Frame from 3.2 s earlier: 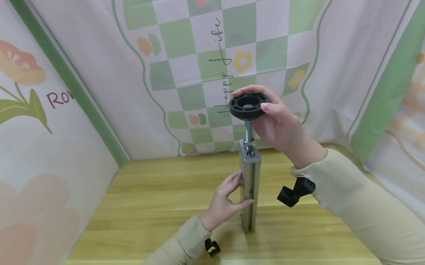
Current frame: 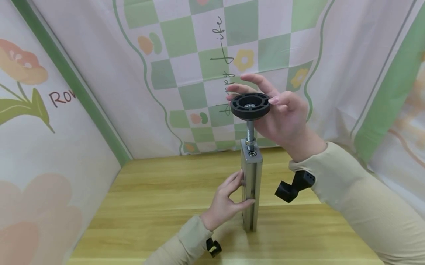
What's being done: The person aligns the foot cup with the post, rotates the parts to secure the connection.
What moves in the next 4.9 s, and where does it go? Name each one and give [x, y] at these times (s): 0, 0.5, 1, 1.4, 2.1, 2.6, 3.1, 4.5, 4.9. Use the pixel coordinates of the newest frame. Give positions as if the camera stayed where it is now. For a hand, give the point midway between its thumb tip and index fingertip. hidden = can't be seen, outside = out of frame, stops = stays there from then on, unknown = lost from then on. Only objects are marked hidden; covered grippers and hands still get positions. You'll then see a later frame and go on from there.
right hand: [264, 92] [263, 98] [259, 99] [260, 103] [259, 105] [255, 105] [252, 108] [263, 92] [261, 93]

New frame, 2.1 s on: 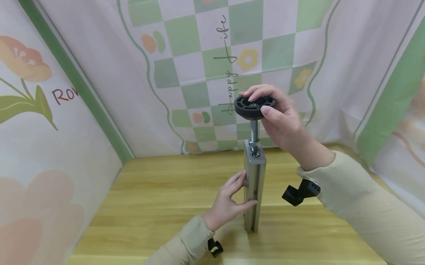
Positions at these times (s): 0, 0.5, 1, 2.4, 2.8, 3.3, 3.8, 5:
right hand: [264, 105] [261, 105] [257, 108] [268, 92] [267, 93] [268, 99] [269, 100] [269, 105]

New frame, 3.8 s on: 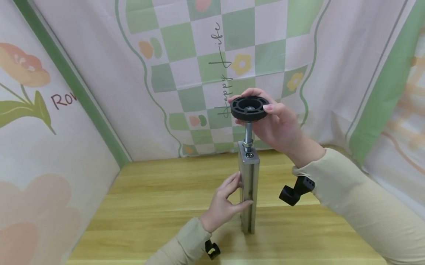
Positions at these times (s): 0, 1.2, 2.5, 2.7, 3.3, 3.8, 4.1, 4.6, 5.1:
right hand: [259, 103] [260, 107] [252, 114] [253, 113] [260, 92] [263, 94] [262, 96] [258, 102] [258, 100]

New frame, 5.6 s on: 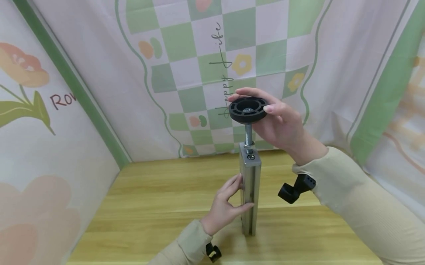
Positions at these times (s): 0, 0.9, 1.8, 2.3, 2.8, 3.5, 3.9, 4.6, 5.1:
right hand: [256, 101] [256, 102] [253, 105] [251, 105] [254, 90] [256, 97] [255, 99] [254, 100] [251, 100]

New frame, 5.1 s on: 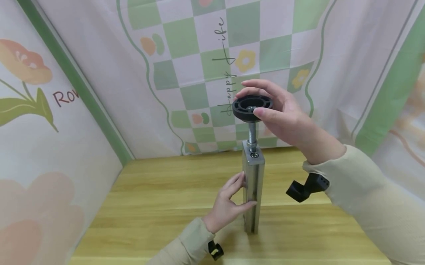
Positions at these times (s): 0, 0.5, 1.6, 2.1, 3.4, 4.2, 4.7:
right hand: [255, 98] [255, 101] [258, 100] [265, 94] [262, 99] [260, 103] [261, 103]

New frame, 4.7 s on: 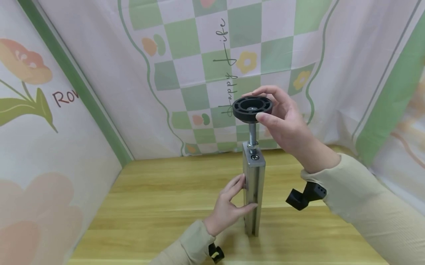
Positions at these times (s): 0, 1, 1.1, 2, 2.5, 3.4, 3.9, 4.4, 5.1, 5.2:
right hand: [263, 104] [260, 109] [260, 109] [267, 95] [272, 100] [272, 103] [268, 103] [269, 103] [262, 108] [262, 108]

